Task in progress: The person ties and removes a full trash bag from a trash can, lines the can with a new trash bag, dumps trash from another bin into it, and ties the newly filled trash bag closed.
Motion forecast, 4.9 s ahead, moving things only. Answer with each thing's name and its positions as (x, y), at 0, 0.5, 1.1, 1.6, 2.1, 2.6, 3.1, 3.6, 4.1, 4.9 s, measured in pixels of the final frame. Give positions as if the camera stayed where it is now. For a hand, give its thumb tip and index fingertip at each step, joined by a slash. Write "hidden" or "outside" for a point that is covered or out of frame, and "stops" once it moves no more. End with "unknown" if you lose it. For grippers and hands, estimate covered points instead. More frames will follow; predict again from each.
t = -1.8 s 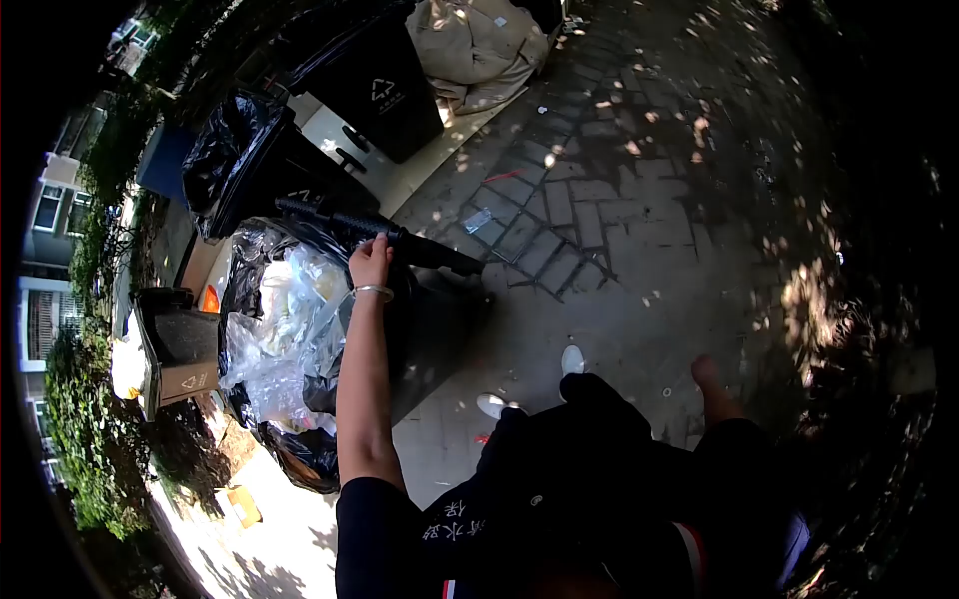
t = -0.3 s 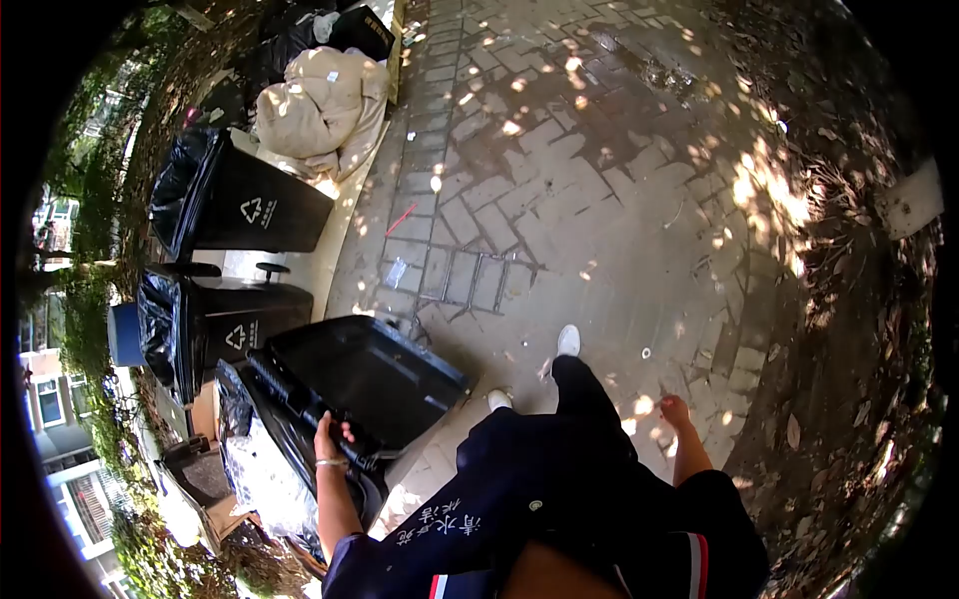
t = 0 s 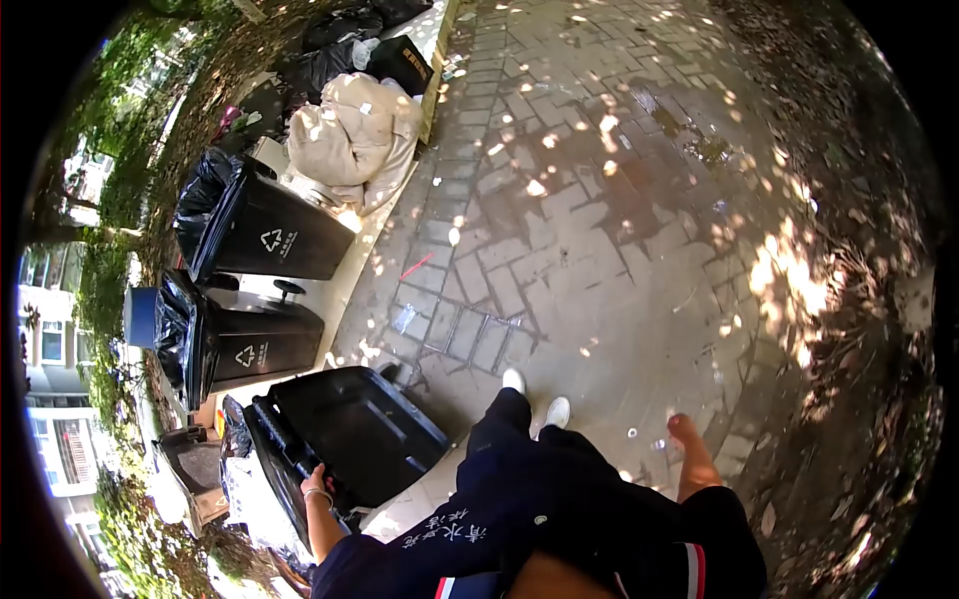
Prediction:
black wheeled trash can: (330, 452) (348, 426) (389, 322) (419, 188) (447, 77) (480, 24) (484, 2) outside outside outside
full black trash bag: (258, 494) (248, 449) (291, 326) (346, 139) (410, 15) outside outside outside outside outside
left hand: (320, 464)/(323, 473) (342, 454)/(347, 464) (393, 302)/(397, 310) (428, 143)/(429, 148) (460, 38)/(465, 37) outside outside outside outside outside
right hand: (668, 423)/(668, 421) (656, 248)/(656, 248) (657, 109)/(659, 112) (607, 42)/(608, 43) (607, 6)/(607, 8) outside outside outside outside outside

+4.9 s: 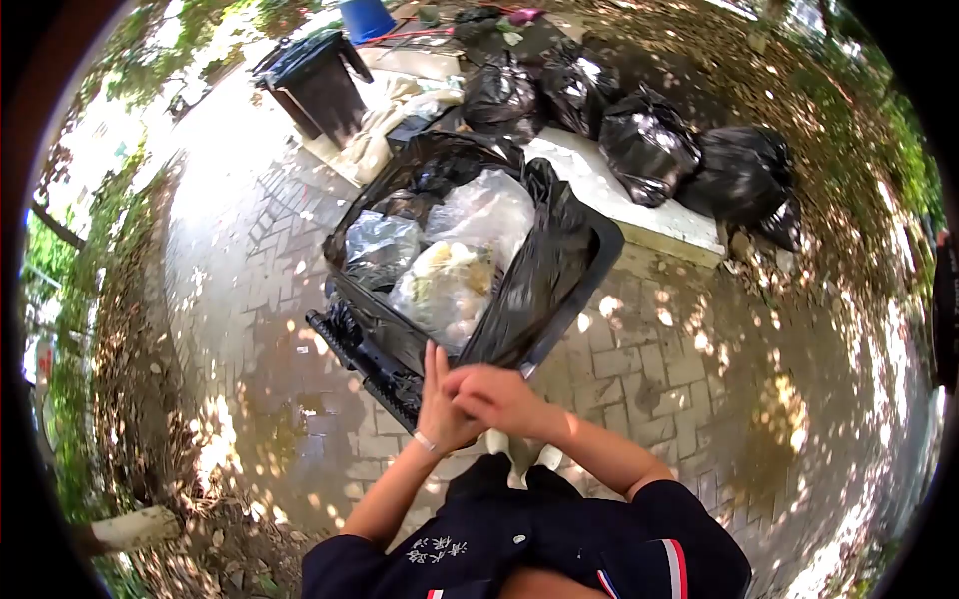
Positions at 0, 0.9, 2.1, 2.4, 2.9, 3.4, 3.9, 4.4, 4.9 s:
full black trash bag: (457, 262) (437, 239) (438, 275) (434, 270) (441, 265) (446, 269) (448, 266) (453, 266) (455, 261)
left hand: (487, 405)/(437, 347) (507, 317)/(453, 282) (455, 273)/(457, 277) (460, 270)/(453, 273) (403, 255)/(369, 259) (431, 294)/(430, 295) (451, 335)/(429, 299) (421, 306)/(426, 295) (457, 308)/(451, 289)
right hand: (466, 399)/(467, 392) (524, 257)/(521, 251) (461, 228)/(464, 235) (469, 298)/(456, 259) (456, 286)/(450, 278) (452, 290)/(435, 266) (453, 303)/(442, 298) (443, 311)/(427, 273) (447, 316)/(439, 308)

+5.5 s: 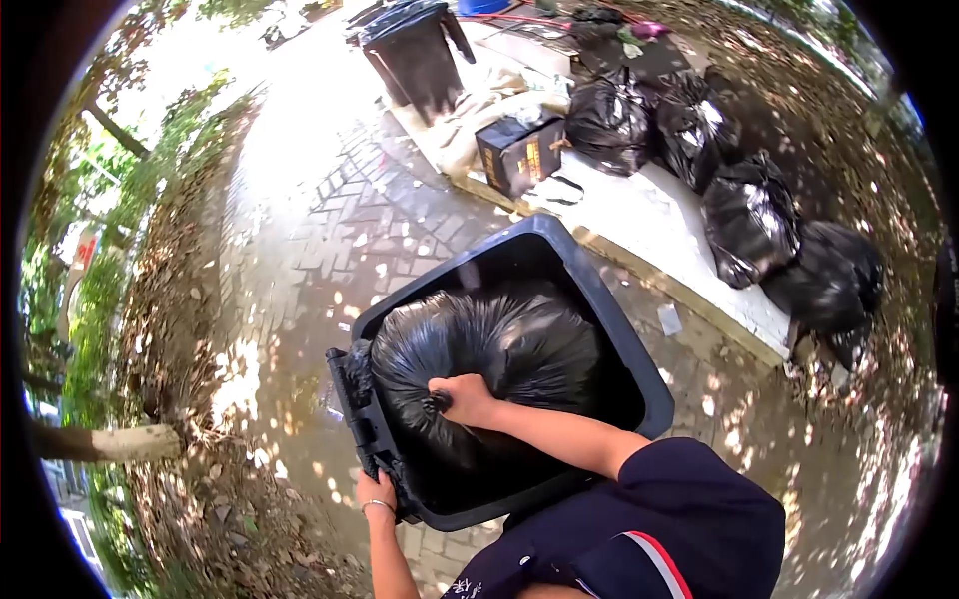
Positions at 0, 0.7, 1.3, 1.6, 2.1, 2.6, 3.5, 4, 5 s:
black wheeled trash can: (502, 377) (445, 427) (405, 457) (410, 444) (420, 432) (454, 386) (554, 266) (585, 256) (607, 256)
full black trash bag: (482, 367) (420, 448) (390, 447) (404, 411) (417, 377) (453, 332) (570, 227) (611, 219) (621, 200)
left hand: (381, 471)/(371, 473) (345, 528)/(341, 526) (361, 573)/(365, 570) (376, 566)/(381, 566) (393, 561)/(388, 567) (414, 507)/(416, 516) (566, 259)/(555, 264) (645, 246)/(635, 253) (637, 237)/(634, 254)
right hand: (436, 400)/(439, 397) (383, 485)/(374, 469) (358, 505)/(351, 488) (375, 469)/(370, 458) (398, 427)/(382, 418) (443, 375)/(438, 367) (583, 231)/(585, 230) (629, 219)/(631, 222) (663, 199)/(662, 195)

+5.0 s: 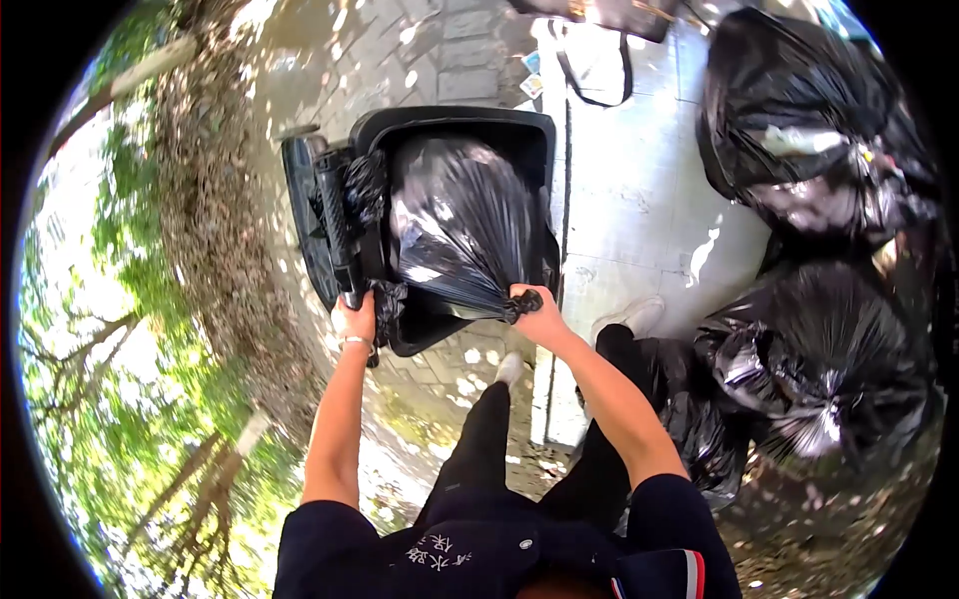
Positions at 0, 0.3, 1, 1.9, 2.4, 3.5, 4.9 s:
black wheeled trash can: (420, 228) (420, 222) (413, 213) (431, 187) (440, 165) stops
full black trash bag: (468, 228) (472, 238) (560, 314) (698, 395) (608, 550) (691, 532) (700, 485)
left hand: (373, 289)/(350, 293) (372, 294)/(350, 299) (371, 297)/(361, 291) (379, 280)/(373, 271) (566, 518)/(604, 547) (823, 457)/(844, 468) (805, 242)/(835, 320)
right hand: (508, 310)/(519, 308) (544, 331)/(557, 331) (684, 487)/(705, 503) (752, 524)/(768, 523) (556, 534)/(578, 539) (723, 558)/(727, 554) (750, 515)/(772, 521)

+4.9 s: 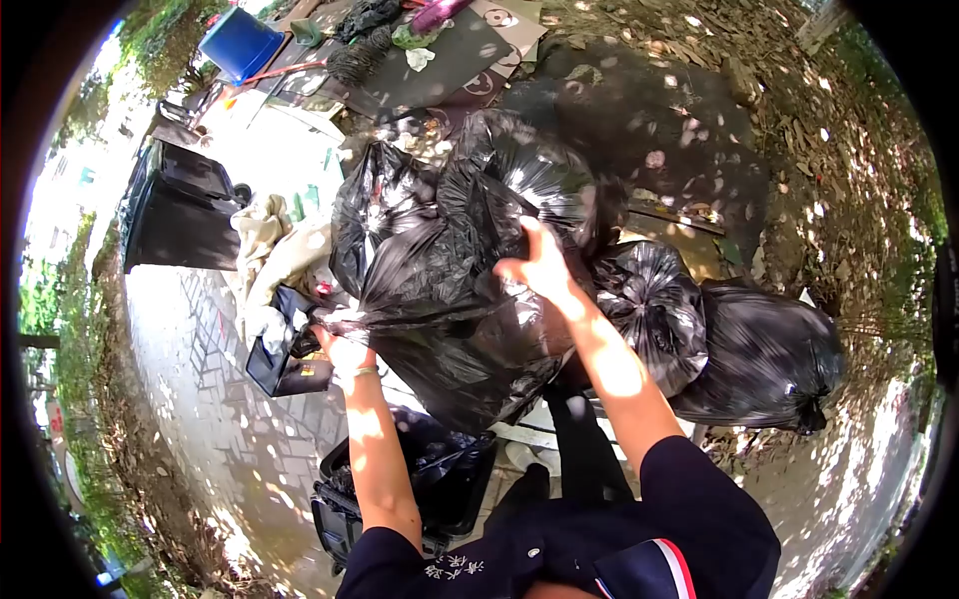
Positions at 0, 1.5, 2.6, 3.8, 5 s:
full black trash bag: (468, 317) (473, 294) (489, 303) (487, 319) (477, 291)
left hand: (309, 322)/(327, 304) (387, 293)/(400, 309) (539, 268)/(539, 257) (518, 293)/(515, 313) (524, 310)/(524, 306)
right hand: (518, 256)/(531, 228) (554, 223)/(553, 230) (526, 282)/(516, 258) (505, 333)/(509, 331) (542, 215)/(545, 217)

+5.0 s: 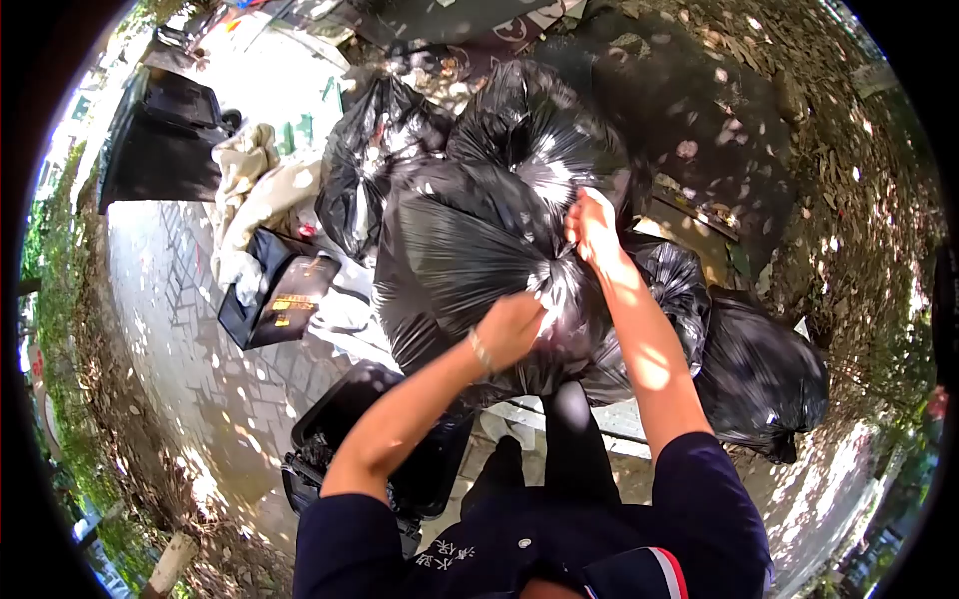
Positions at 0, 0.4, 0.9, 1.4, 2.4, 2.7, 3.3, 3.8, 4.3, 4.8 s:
black wheeled trash can: (378, 454) (378, 454) (378, 454) (378, 454) (378, 454) (378, 454) (369, 474) (352, 534) (344, 572) (304, 585)
full black trash bag: (487, 277) (490, 286) (485, 295) (466, 292) (447, 290) (447, 294) (437, 345) (437, 345) (437, 345) hidden
left hand: (543, 317)/(543, 312) (492, 305)/(500, 309) (555, 283)/(565, 270) (554, 288)/(551, 289) (548, 278)/(554, 270) (530, 345)/(524, 330) (384, 493)/(352, 505) (340, 593)/(313, 586) outside outside
right hand: (576, 201)/(580, 205) (586, 205)/(584, 208) (580, 265)/(568, 268) (563, 231)/(551, 221) (544, 259)/(550, 251) (573, 249)/(574, 243) (615, 407)/(613, 387) (362, 468)/(345, 466) (308, 542)/(281, 534) (258, 569)/(247, 564)

